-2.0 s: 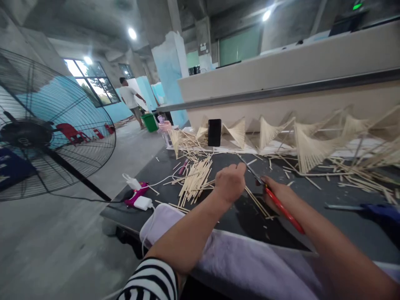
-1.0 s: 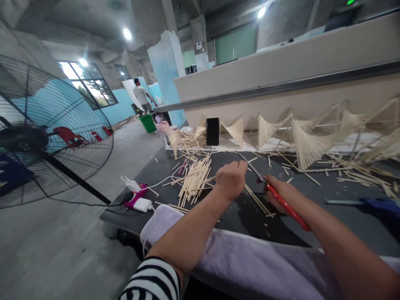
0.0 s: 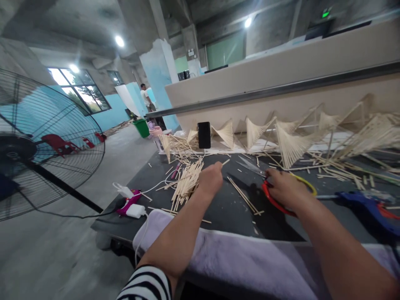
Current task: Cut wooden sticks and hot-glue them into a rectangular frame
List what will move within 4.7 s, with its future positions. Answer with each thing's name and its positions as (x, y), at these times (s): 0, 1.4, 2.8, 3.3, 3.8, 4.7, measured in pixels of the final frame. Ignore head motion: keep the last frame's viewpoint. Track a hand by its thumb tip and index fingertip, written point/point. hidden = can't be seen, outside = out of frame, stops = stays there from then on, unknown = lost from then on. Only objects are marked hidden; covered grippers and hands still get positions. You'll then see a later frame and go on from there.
wooden stick: hidden hidden hidden hidden (196, 155) (227, 186)
left hand: (219, 169)/(219, 170) (222, 166)/(224, 171) (201, 175)/(201, 175) (201, 178)/(200, 175) (199, 153)/(198, 150) (233, 171)/(228, 173)
right hand: (270, 186)/(269, 172) (258, 180)/(254, 181) (268, 251)/(251, 254) (258, 174)/(252, 174) (264, 177)/(257, 174) (246, 200)/(245, 197)

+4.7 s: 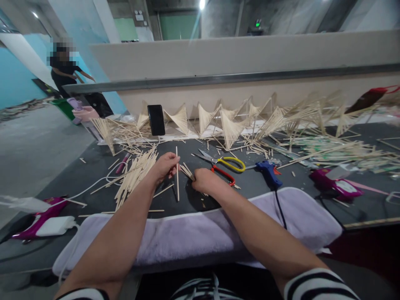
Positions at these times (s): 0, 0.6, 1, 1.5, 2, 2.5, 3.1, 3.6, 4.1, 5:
wooden stick: (177, 173) (178, 172) (181, 163) (182, 160) (171, 153) (173, 154) (174, 155) (175, 157) (174, 156) (177, 159)
wooden stick: hidden (194, 165) (185, 166) (184, 165) (177, 161) (178, 163) (178, 163) (178, 161) (178, 161) (179, 165)
left hand: (182, 157)/(178, 160) (182, 157)/(180, 159) (184, 157)/(181, 156) (187, 159)/(186, 163) (175, 151)/(175, 155) (177, 152)/(177, 155) (178, 153)/(177, 155) (179, 153)/(179, 156) (179, 154)/(178, 157) (178, 151)/(180, 153)
right hand: (196, 183)/(195, 180) (195, 170)/(195, 176) (185, 174)/(185, 181) (185, 173)/(183, 179) (198, 162)/(195, 162) (189, 177)/(187, 178) (189, 177)/(186, 177) (187, 178)/(185, 179) (188, 175)/(186, 177) (181, 180)/(183, 184)

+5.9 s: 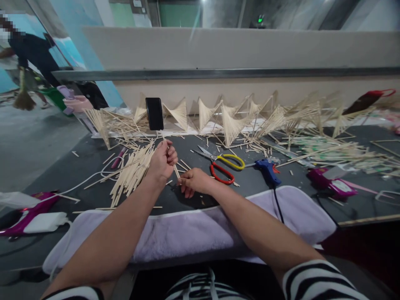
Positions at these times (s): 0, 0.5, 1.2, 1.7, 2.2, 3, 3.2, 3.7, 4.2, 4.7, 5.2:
red and yellow scissors: (221, 164) (219, 167) (217, 144) (207, 160) (203, 165) stops
wooden stick: (171, 160) (164, 155) (167, 160) (167, 161) (168, 161) (170, 159) stops
left hand: (168, 140)/(170, 144) (165, 138)/(166, 142) (172, 141)/(173, 146) (178, 146)/(176, 148) (181, 150)/(181, 153) stops
right hand: (177, 182)/(179, 187) (225, 163)/(223, 158) (219, 142)/(216, 137) (198, 163)/(198, 156) (201, 168)/(191, 157) (204, 169)/(191, 157) (206, 170)/(190, 158) (204, 169)/(190, 158) (202, 169)/(191, 158) (202, 169)/(191, 158) (205, 169)/(191, 159)

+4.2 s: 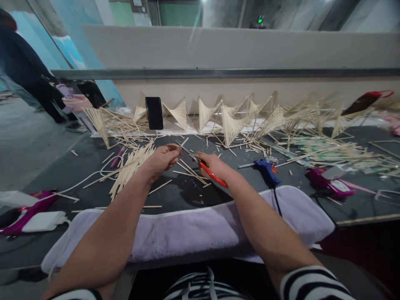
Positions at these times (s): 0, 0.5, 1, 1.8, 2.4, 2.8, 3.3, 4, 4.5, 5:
wooden stick: (171, 157) (170, 157) (171, 156) (174, 153) (175, 153) (175, 151) (174, 151) (178, 149) (175, 149) (171, 156)

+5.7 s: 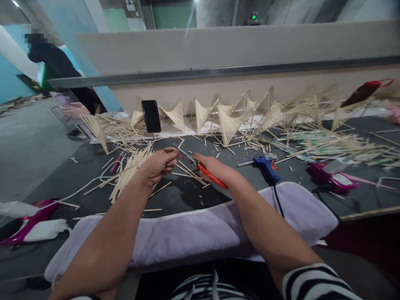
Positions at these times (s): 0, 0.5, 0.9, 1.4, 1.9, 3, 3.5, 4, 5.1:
red and yellow scissors: (202, 168) (202, 168) (208, 163) (215, 166) (221, 162) stops
wooden stick: (169, 163) (167, 161) (161, 162) (174, 153) (185, 162) hidden hidden hidden hidden
wooden stick: hidden hidden hidden hidden hidden hidden (155, 165) (159, 165) (175, 174)
left hand: (181, 153)/(180, 158) (179, 151)/(179, 157) (172, 148)/(172, 153) (177, 153)/(176, 158) (188, 163)/(184, 166) unknown
right hand: (202, 171)/(191, 162) (200, 171)/(190, 163) (209, 167)/(198, 157) (214, 154)/(212, 147) (195, 163)/(189, 162) (203, 152)/(201, 156) (188, 179)/(189, 177) (198, 177)/(197, 176) (196, 173)/(197, 174)

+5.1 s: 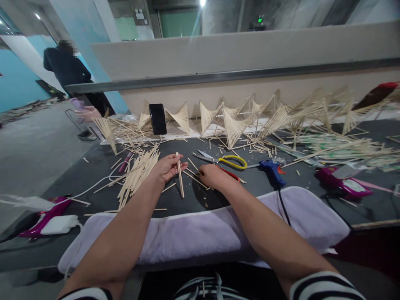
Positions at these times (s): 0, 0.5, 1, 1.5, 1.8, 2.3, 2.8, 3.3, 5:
wooden stick: (180, 175) (180, 175) (188, 176) (182, 186) stops
wooden stick: hidden (193, 173) (192, 181) (192, 168) (194, 169) (194, 166) (195, 168) (194, 174) (191, 169)
wooden stick: (169, 188) (169, 188) (169, 188) (169, 188) (157, 196) (160, 185) (174, 186) (180, 185) (162, 161)
left hand: (181, 157)/(181, 157) (182, 158)/(179, 159) (187, 159)/(185, 161) (165, 186)/(162, 185) (165, 192)/(166, 191) (169, 177)/(173, 170) (178, 177)/(178, 169) (181, 175)/(180, 169) (164, 153)/(164, 154)
right hand: (200, 175)/(201, 176) (197, 179)/(200, 177) (185, 176)/(186, 177) (191, 173)/(192, 177) (193, 173)/(194, 175) (194, 172)/(195, 175) (194, 174)/(195, 178) (191, 181)/(193, 183) (192, 177)/(193, 182)

